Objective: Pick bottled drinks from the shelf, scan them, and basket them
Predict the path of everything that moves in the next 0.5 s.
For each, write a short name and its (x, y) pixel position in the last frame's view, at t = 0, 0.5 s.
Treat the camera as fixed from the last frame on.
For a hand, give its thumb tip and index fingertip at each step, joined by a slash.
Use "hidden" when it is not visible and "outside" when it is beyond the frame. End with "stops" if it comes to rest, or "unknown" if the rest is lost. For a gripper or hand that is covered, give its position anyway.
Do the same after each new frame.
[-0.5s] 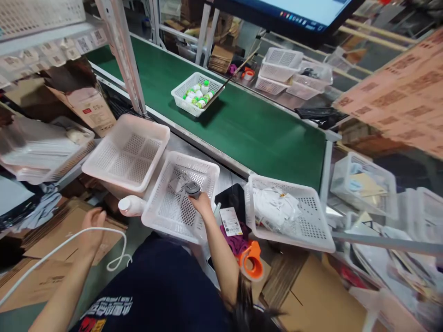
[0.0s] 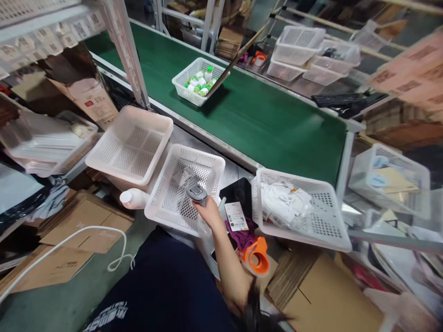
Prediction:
gray handheld barcode scanner: (197, 194) (191, 229)
right hand: (193, 202)/(197, 201) (190, 242)/(190, 233)

